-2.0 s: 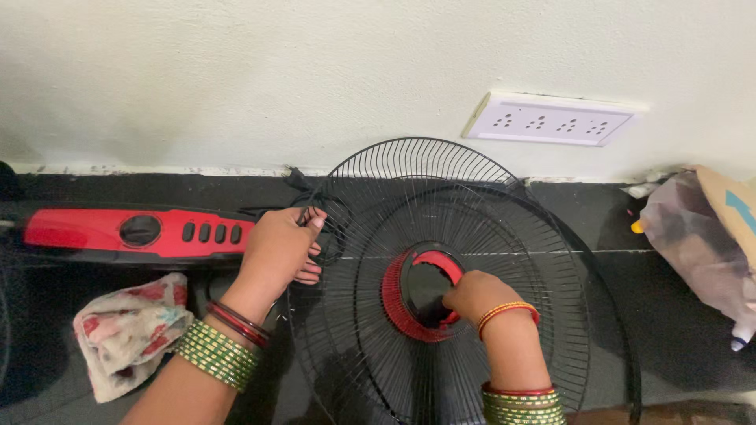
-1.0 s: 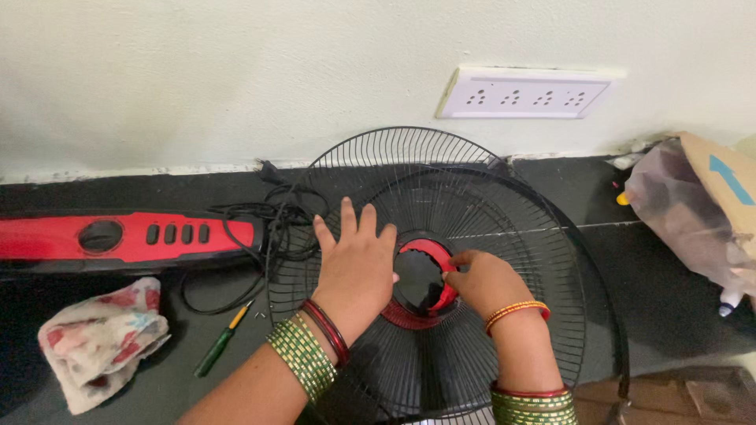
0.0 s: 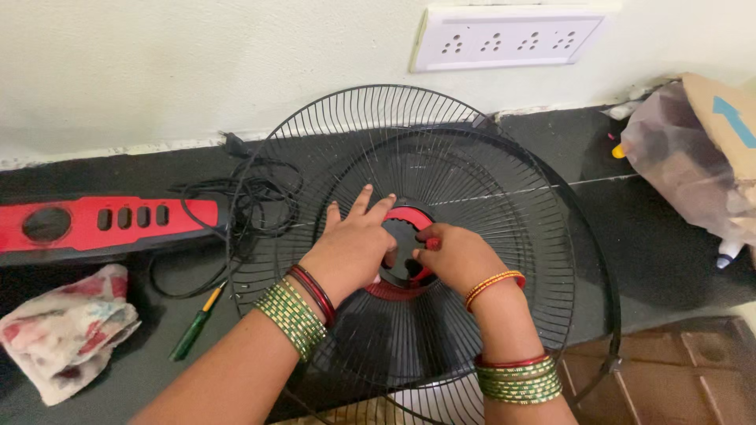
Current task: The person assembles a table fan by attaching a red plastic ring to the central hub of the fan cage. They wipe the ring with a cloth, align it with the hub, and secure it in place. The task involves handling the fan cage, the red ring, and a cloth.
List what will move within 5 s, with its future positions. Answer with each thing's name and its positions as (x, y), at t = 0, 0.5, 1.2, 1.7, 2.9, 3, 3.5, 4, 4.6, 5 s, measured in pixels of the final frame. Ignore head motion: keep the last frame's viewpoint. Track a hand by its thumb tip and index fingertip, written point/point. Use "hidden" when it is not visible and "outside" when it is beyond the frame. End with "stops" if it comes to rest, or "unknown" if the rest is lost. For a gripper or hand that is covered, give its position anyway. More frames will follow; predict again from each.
black wire fan cage: (397, 244) (398, 243) (403, 252) (411, 251) stops
red plastic ring: (399, 254) (400, 252) (404, 261) (413, 260) stops
left hand: (373, 279)/(384, 266) (368, 290)/(376, 268) (373, 292)/(378, 277) (377, 290)/(381, 277) (375, 299)/(393, 271) (370, 298)/(395, 259) (383, 290)/(394, 259) (400, 285)/(401, 278) (395, 255)/(389, 208) (385, 263)/(382, 206)
right hand: (417, 255)/(426, 238) (428, 236)/(439, 236) (431, 243)/(434, 236) (436, 248)/(454, 235) (444, 247)/(455, 242) (443, 248)/(455, 246) (441, 248)/(453, 241) (448, 252)/(457, 239) (451, 255)/(467, 231) (449, 256)/(465, 233)

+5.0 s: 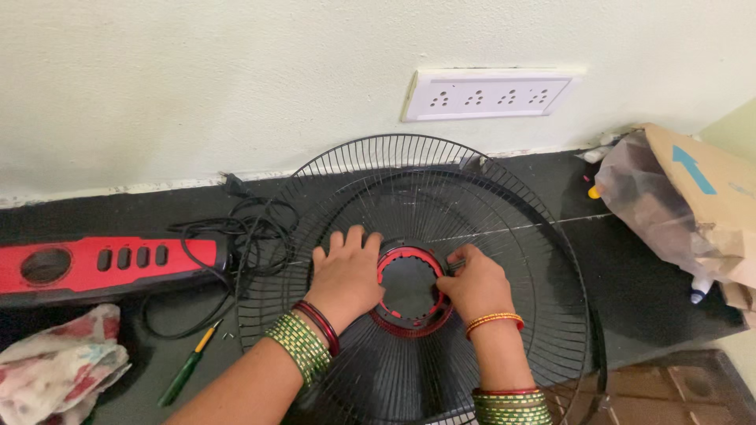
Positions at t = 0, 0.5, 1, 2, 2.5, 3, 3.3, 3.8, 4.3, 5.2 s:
left hand: (380, 294)/(376, 239) (378, 285)/(379, 236) (382, 292)/(380, 243) (379, 282)/(382, 279) (378, 284)/(379, 277) (382, 275)/(385, 259) (401, 310)/(378, 269) (404, 315)/(376, 266) (404, 307)/(376, 268) (380, 279)/(383, 265)

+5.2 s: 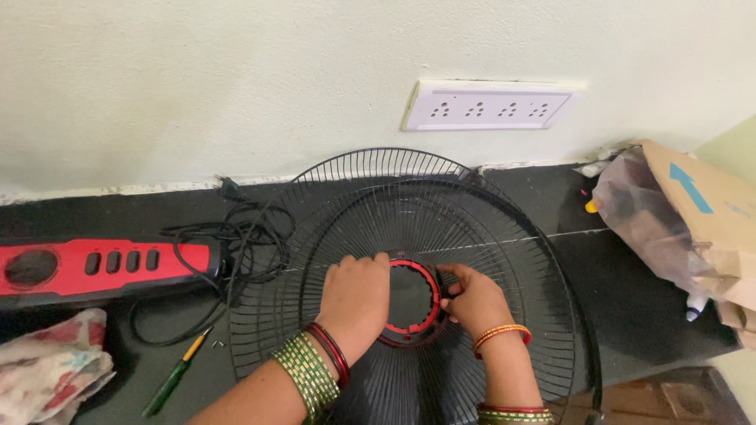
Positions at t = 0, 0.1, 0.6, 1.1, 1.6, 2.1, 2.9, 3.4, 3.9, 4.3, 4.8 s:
left hand: (374, 289)/(378, 276) (377, 289)/(381, 275) (383, 304)/(381, 268) (380, 310)/(383, 270) (380, 311)/(375, 272) (381, 314)/(376, 271) (372, 306)/(372, 270) (383, 326)/(374, 273) (381, 320)/(370, 275) (381, 323)/(373, 276) (375, 303)/(385, 265)

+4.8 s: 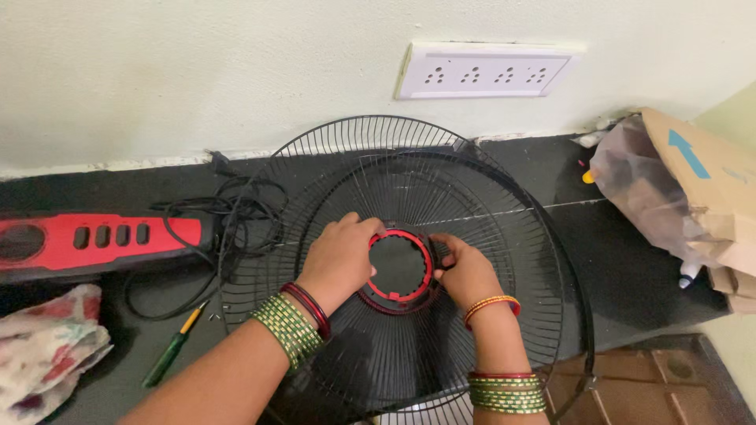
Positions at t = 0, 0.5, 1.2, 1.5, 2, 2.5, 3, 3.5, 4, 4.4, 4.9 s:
left hand: (371, 273)/(379, 235) (363, 258)/(386, 231) (380, 241)/(401, 232) (380, 243)/(402, 233) (384, 240)/(409, 236) (396, 237)/(415, 241) (386, 242)/(417, 241) (365, 275)/(387, 238) (365, 282)/(381, 233) stops

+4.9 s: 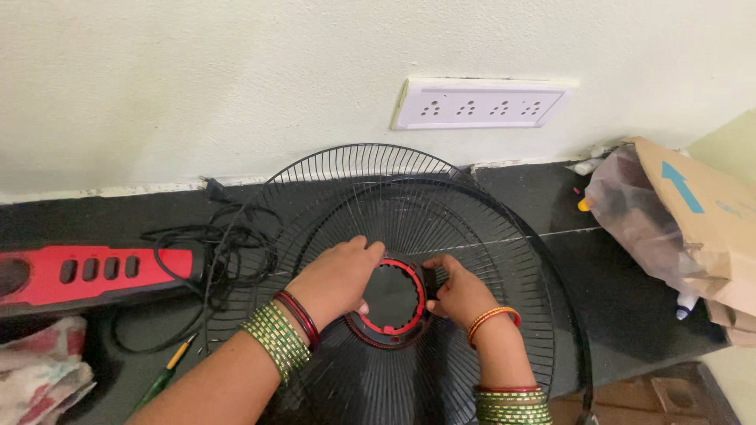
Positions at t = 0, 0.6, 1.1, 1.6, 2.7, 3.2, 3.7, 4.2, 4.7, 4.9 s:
left hand: (359, 314)/(372, 263) (362, 314)/(375, 259) (365, 306)/(378, 259) (365, 294)/(388, 256) (370, 272)/(398, 257) (364, 277)/(398, 259) (360, 290)/(372, 253) (363, 324)/(362, 264) (356, 326)/(357, 261) (365, 322)/(361, 255)

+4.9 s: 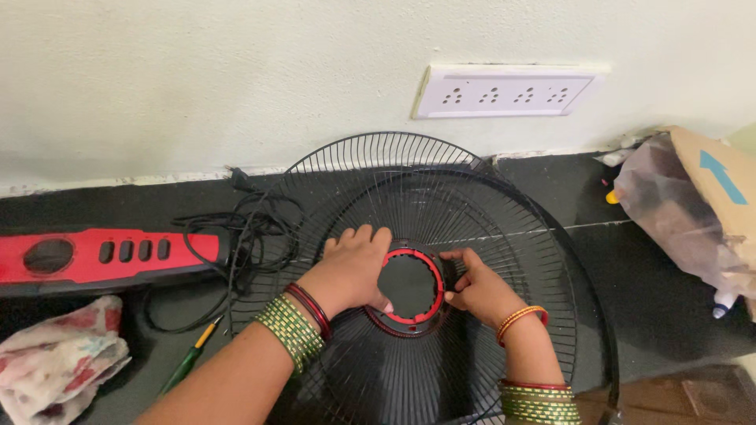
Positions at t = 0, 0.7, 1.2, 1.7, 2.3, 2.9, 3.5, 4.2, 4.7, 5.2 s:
left hand: (385, 314)/(382, 247) (385, 320)/(383, 254) (392, 319)/(385, 257) (386, 314)/(383, 258) (369, 297)/(386, 258) (367, 293)/(396, 250) (368, 288)/(399, 250) (391, 269)/(411, 252) (389, 263)/(418, 253) (388, 264)/(420, 253)

